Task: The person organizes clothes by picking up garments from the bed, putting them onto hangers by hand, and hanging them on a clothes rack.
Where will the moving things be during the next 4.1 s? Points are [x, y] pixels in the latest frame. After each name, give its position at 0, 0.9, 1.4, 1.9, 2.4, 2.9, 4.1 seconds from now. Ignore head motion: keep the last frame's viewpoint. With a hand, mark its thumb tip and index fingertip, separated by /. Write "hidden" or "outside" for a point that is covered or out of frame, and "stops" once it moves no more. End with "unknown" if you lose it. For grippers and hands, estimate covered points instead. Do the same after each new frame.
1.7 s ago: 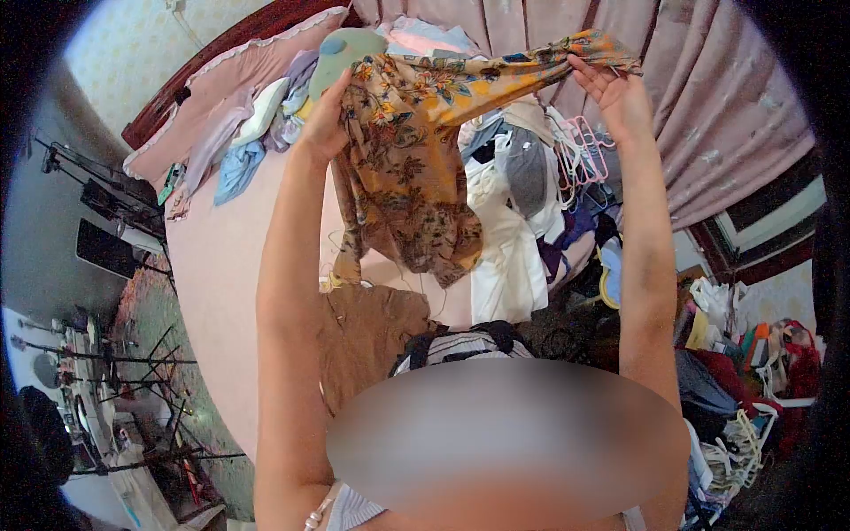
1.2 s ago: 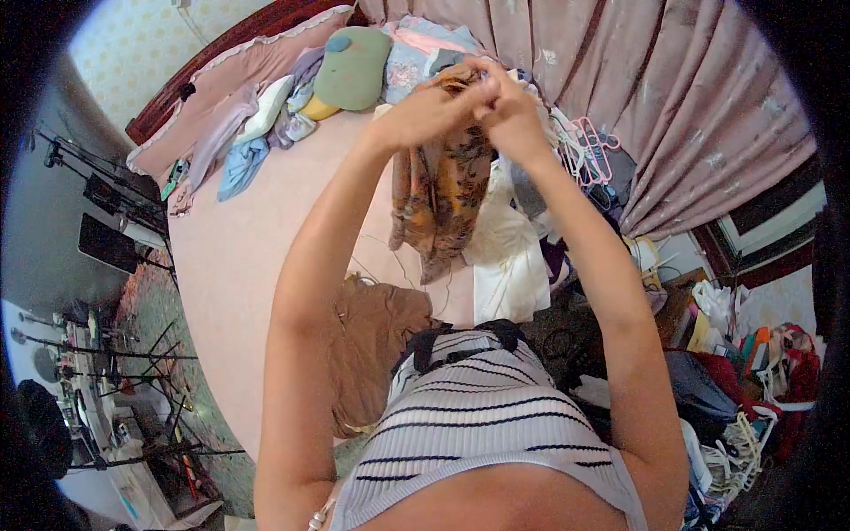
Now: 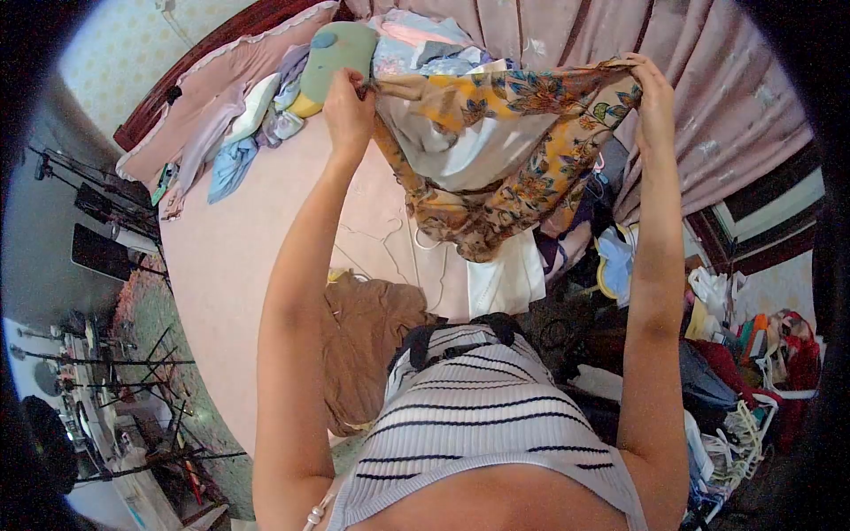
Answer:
orange floral blouse: [494, 166] [494, 171] [483, 218] [529, 210] [543, 196] [544, 187] [519, 187]
white hanger with grey grips: hidden hidden [562, 154] [562, 154] [574, 143] [573, 141] [583, 125]
left hand: [368, 88]/[360, 76] [410, 110]/[408, 99] [444, 147]/[437, 157] [509, 148]/[510, 167] [516, 168]/[511, 185] [518, 161]/[517, 176] [480, 140]/[480, 150]
right hand: [633, 65]/[620, 56] [605, 77]/[598, 77] [514, 219]/[509, 208] [563, 198]/[559, 195] [568, 182]/[574, 181] [573, 171]/[577, 170] [630, 172]/[622, 170]

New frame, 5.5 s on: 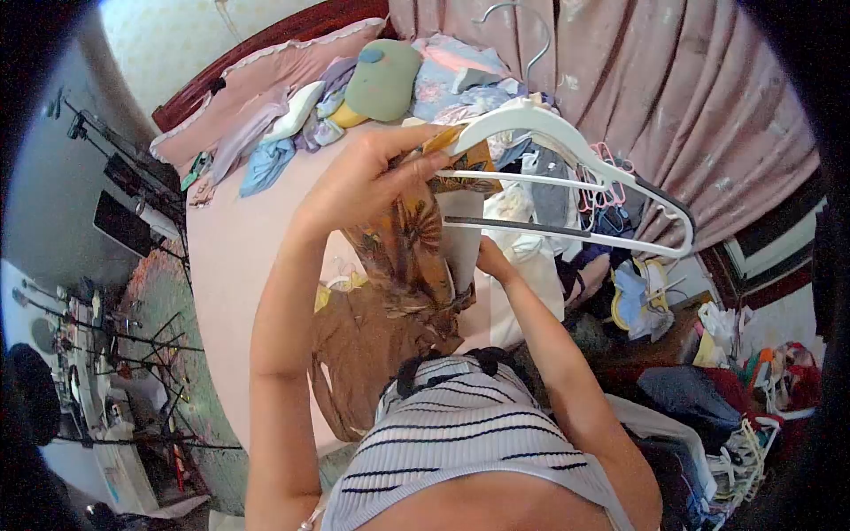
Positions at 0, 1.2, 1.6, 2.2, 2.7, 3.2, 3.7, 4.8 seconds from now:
orange floral blouse: [414, 246] [424, 174] [413, 174] [441, 162] [434, 155] [466, 162] [469, 143] [348, 352]
white hanger with grey grips: [538, 153] [426, 66] [442, 43] [459, 24] outside outside [498, 14] [320, 284]
left hand: [441, 163]/[448, 139] [368, 88]/[353, 98] [323, 99]/[308, 77] [318, 109]/[312, 96] [333, 189]/[315, 184] [433, 238]/[424, 239] [467, 214]/[460, 204] [361, 422]/[367, 424]
right hand: [460, 250]/[458, 231] [514, 88]/[527, 56] [536, 67]/[546, 57] [555, 52]/[563, 47] [572, 43]/[580, 38] [568, 33]/[583, 27] [593, 7]/[588, 24] [364, 265]/[376, 273]

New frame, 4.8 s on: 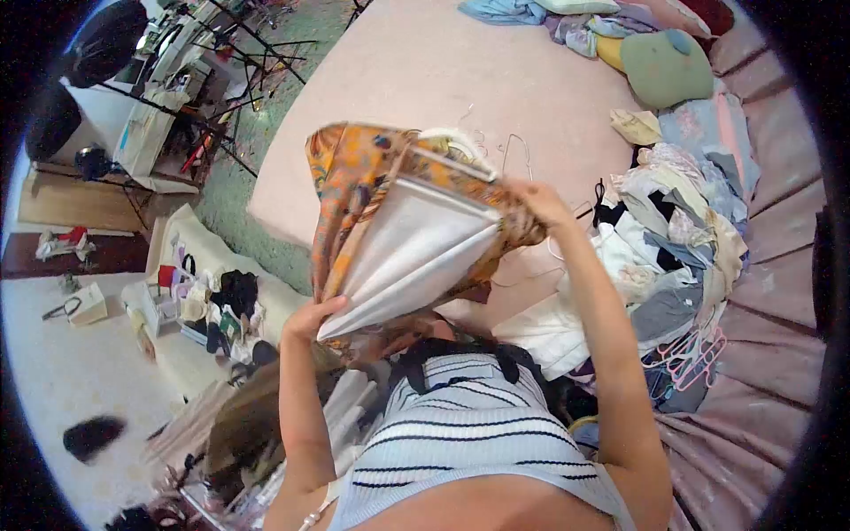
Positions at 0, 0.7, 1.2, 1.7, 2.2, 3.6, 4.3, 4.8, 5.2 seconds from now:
orange floral blouse: [405, 232] [408, 207] [419, 200] [422, 187] [417, 197] [383, 214] outside outside outside
white hanger with grey grips: [452, 153] [442, 181] [452, 182] [447, 169] [431, 174] [417, 202] outside outside hidden
brown shirt on a pink hanger: [409, 254] [409, 254] [432, 127] [433, 139] [408, 135] [400, 167] [623, 490] hidden hidden
yellow patterned top on a white hanger: [442, 149] [442, 149] [442, 149] [446, 152] [434, 159] [458, 212] outside outside outside
left hand: [348, 298]/[352, 296] [454, 154]/[454, 158] [462, 157]/[464, 153] [454, 157]/[455, 158] [432, 165]/[434, 161] [474, 205]/[486, 191] outside outside outside
right hand: [506, 184]/[505, 200] [470, 202]/[474, 207] [482, 202]/[489, 198] [477, 171]/[484, 167] [454, 186]/[452, 185] [472, 274]/[475, 262] outside outside outside

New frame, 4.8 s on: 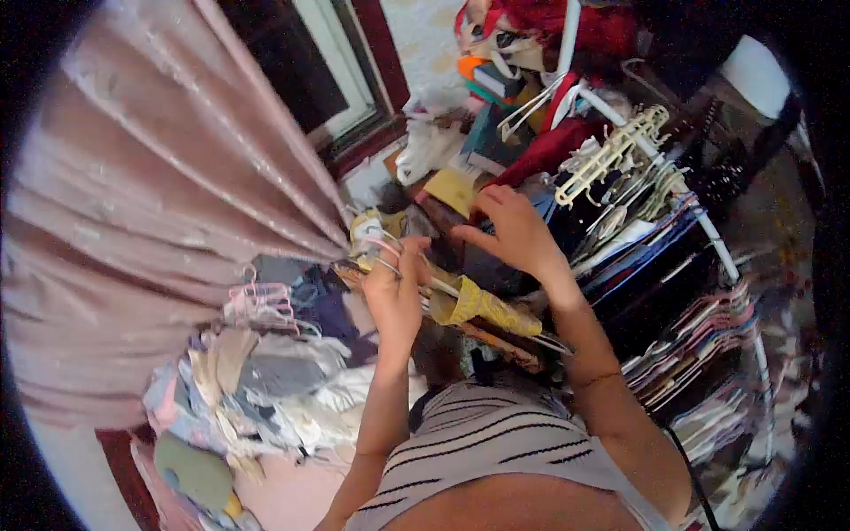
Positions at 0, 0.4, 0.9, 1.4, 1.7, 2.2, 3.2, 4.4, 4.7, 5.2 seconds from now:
orange floral blouse: [498, 348] [385, 338] [366, 354] [375, 356] [367, 347] [373, 300] [426, 361] [361, 286] [360, 301] [402, 283]
brown shirt on a pink hanger: hidden hidden hidden hidden hidden [381, 273] [378, 268] [357, 266] [355, 273] [405, 259]
yellow patterned top on a white hanger: [471, 305] [403, 306] [397, 330] [406, 336] [424, 332] [461, 352] [468, 357] [442, 354] [456, 351] [481, 372]
cream multi-hook hanger: [611, 153] [611, 153] [611, 153] [683, 209] [664, 220] [654, 204] [654, 204] [666, 210] [655, 204] [655, 204]
pale pink garment: hidden hidden [592, 181] [604, 223] [590, 245] [578, 218] [578, 218] [602, 249] [608, 234] [633, 202]
blue denim garment: [489, 268] [489, 268] [489, 268] [556, 294] [546, 341] [526, 296] [526, 296] [565, 343] [573, 337] [521, 259]
left hand: [410, 250]/[422, 246] [379, 240]/[393, 239] [388, 248]/[401, 246] [389, 252]/[404, 254] [407, 250]/[420, 251] [485, 297]/[496, 294] [469, 284]/[479, 283] [441, 289]/[451, 292] [451, 287]/[462, 288] [501, 295]/[510, 287]
right hand: [469, 235]/[478, 213] [528, 187]/[527, 185] [553, 182]/[567, 151] [629, 220]/[650, 225] [586, 244]/[609, 217] [465, 358]/[483, 342] [714, 260]/[730, 246] [580, 272]/[617, 244] [552, 291]/[560, 264] [480, 360]/[492, 347]

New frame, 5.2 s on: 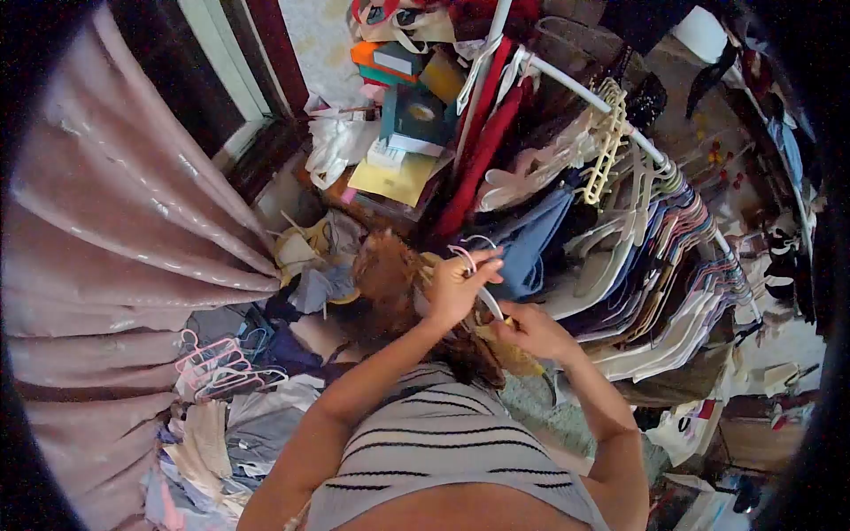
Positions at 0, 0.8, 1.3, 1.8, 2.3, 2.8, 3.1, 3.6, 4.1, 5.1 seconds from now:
orange floral blouse: [398, 285] [482, 317] [485, 235] [448, 182] [509, 157] [495, 142] [493, 155] [473, 170] stops
white hanger with grey grips: hidden [517, 320] [540, 236] [510, 108] [533, 118] [513, 103] [516, 107] [506, 116] stops
brown shirt on a pink hanger: [385, 259] [497, 291] [538, 164] [546, 139] [550, 124] [544, 118] [541, 117] [523, 129] stops
yellow patterned top on a white hanger: [505, 345] [548, 381] [550, 279] [484, 147] [522, 167] [517, 168] [517, 169] [514, 160] stops
teal box: [418, 119] [418, 119] [418, 119] [418, 119] [418, 119] [418, 119] [418, 119] [418, 119] [418, 119] [389, 149]
dark red garment: [485, 149] [485, 149] [470, 127] stops
left hand: [495, 263]/[498, 253] [519, 179]/[526, 183] [442, 160]/[422, 148] [433, 182]/[438, 192] [511, 170]/[502, 155] [494, 155]/[489, 146] [488, 169]/[482, 160] [434, 211]/[432, 203] [396, 236]/[389, 234] [369, 314]/[348, 305]
right hand: [494, 335]/[494, 318] [527, 345]/[521, 340] [572, 195]/[555, 198] [508, 102]/[519, 110] [549, 121]/[544, 126] [535, 118]/[541, 124] [527, 125]/[557, 122] [445, 192]/[442, 165] [373, 185]/[377, 184] [416, 188]/[406, 194]

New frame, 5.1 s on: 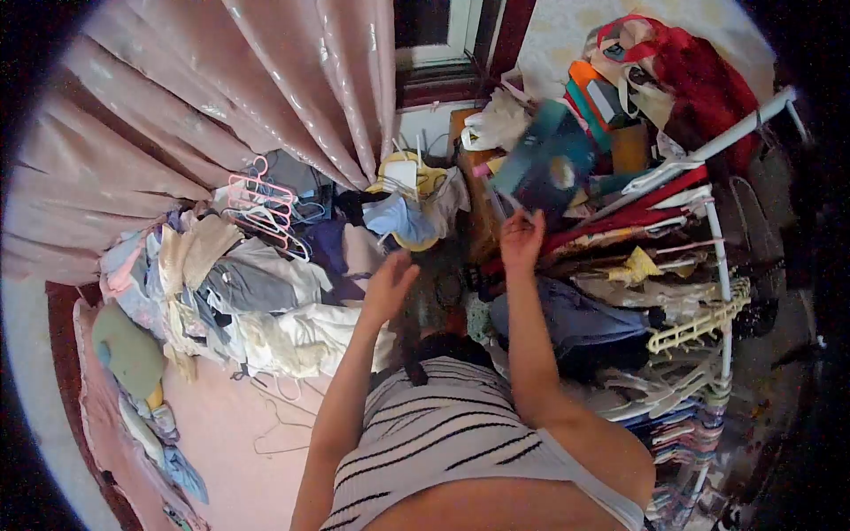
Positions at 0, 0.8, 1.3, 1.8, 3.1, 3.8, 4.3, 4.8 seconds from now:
teal box: [545, 166] [398, 169] [537, 131] [564, 145] [575, 150] hidden hidden hidden
left hand: [417, 274]/[408, 253] [360, 195]/[357, 185] [440, 178]/[444, 180] [413, 167]/[417, 169] [400, 175]/[405, 178] [299, 225]/[304, 226] [268, 305]/[274, 303] [257, 346]/[262, 339]
right hand: [539, 215]/[527, 212] [428, 222]/[402, 210] [534, 168]/[523, 161] [570, 180]/[563, 172] [550, 160]/[537, 166] [286, 206]/[291, 210] [189, 281]/[179, 274] [185, 289]/[179, 288]

